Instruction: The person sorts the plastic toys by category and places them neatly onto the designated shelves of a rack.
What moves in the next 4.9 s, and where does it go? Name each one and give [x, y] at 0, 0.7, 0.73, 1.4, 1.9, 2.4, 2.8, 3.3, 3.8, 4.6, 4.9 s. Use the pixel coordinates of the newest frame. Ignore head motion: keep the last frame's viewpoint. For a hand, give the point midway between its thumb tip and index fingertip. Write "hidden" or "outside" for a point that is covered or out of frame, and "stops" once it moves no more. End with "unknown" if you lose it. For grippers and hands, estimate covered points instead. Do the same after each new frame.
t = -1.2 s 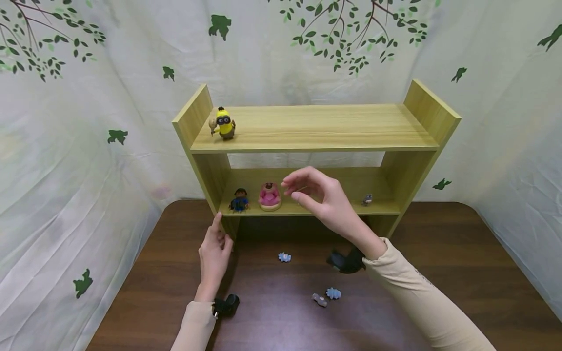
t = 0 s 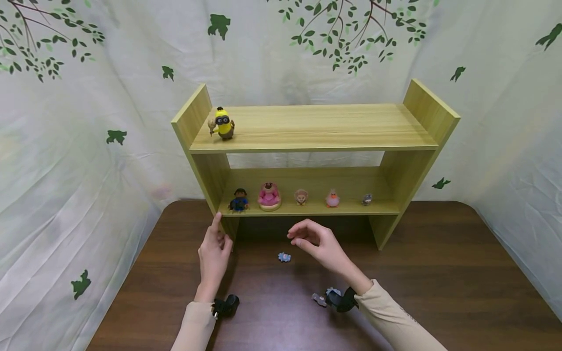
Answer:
right hand: [284, 237] [280, 250] [280, 250] [278, 256] [277, 259] [275, 261] [274, 263] [276, 263] [278, 263] [279, 259] [278, 257]

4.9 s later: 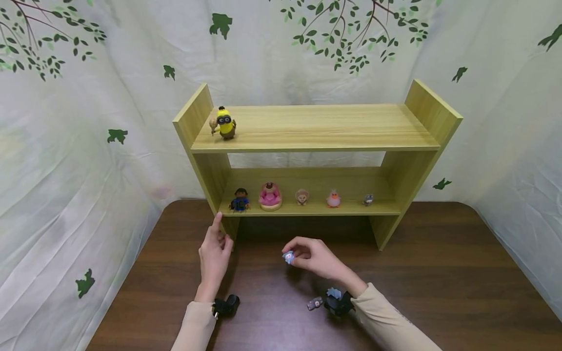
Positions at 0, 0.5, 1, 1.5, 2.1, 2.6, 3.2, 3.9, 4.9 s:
light blue toy figurine: [289, 257] [289, 251] [289, 246] [290, 241] [290, 235] [291, 231] [291, 222] [291, 208] [291, 191]
right hand: [279, 257] [280, 251] [279, 244] [279, 240] [280, 235] [281, 230] [282, 220] [283, 207] [283, 189]

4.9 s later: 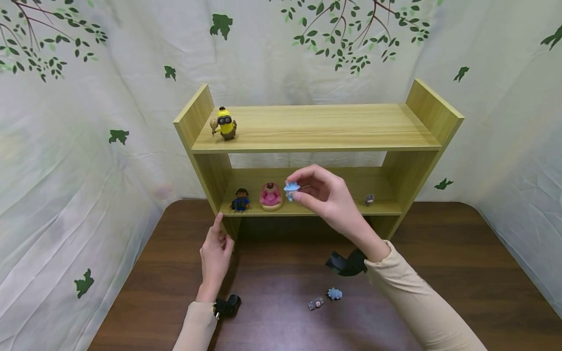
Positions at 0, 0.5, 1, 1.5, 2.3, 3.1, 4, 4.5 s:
light blue toy figurine: [292, 191] [290, 180] [290, 168] [288, 158] [285, 142] [277, 125] [269, 125] [269, 128]
right hand: [284, 190] [283, 180] [283, 166] [281, 156] [277, 140] [268, 123] [259, 123] [259, 124]

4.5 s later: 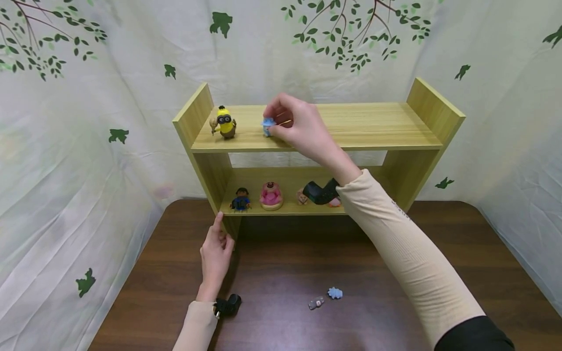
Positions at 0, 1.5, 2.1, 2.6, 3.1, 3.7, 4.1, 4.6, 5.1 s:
right hand: [259, 123] [272, 120] [286, 129] [296, 141] [304, 158] [307, 185] [310, 209] [312, 234] [311, 245]

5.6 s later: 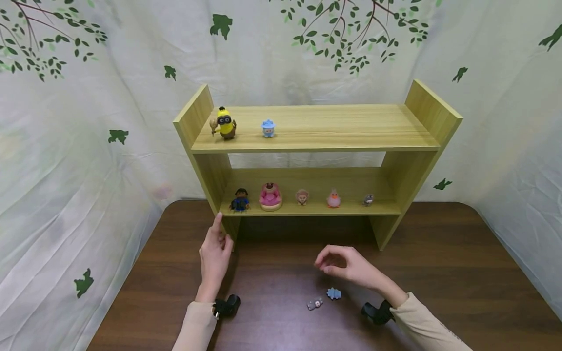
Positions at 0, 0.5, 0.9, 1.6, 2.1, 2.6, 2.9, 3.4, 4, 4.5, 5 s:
gray animal toy figurine: [315, 303] [315, 303] [315, 303] [314, 304] [314, 298] [315, 287] [318, 281] [322, 270] [326, 260] [330, 249] [334, 238]
right hand: [311, 267] [310, 285] [308, 294] [306, 303] [307, 297] [308, 285] [310, 279] [312, 267] [316, 255] [321, 245] [324, 234]

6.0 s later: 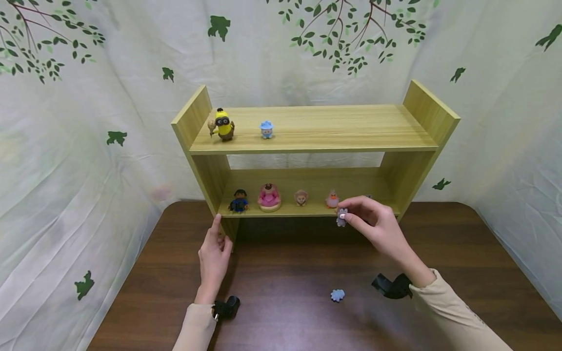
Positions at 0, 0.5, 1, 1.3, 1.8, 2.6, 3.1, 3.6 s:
gray animal toy figurine: [342, 217] [343, 207] [341, 197] [339, 190] [338, 179] [336, 159] [334, 146] [330, 132]
right hand: [334, 213] [335, 203] [332, 193] [331, 186] [330, 175] [329, 153] [327, 140] [322, 125]

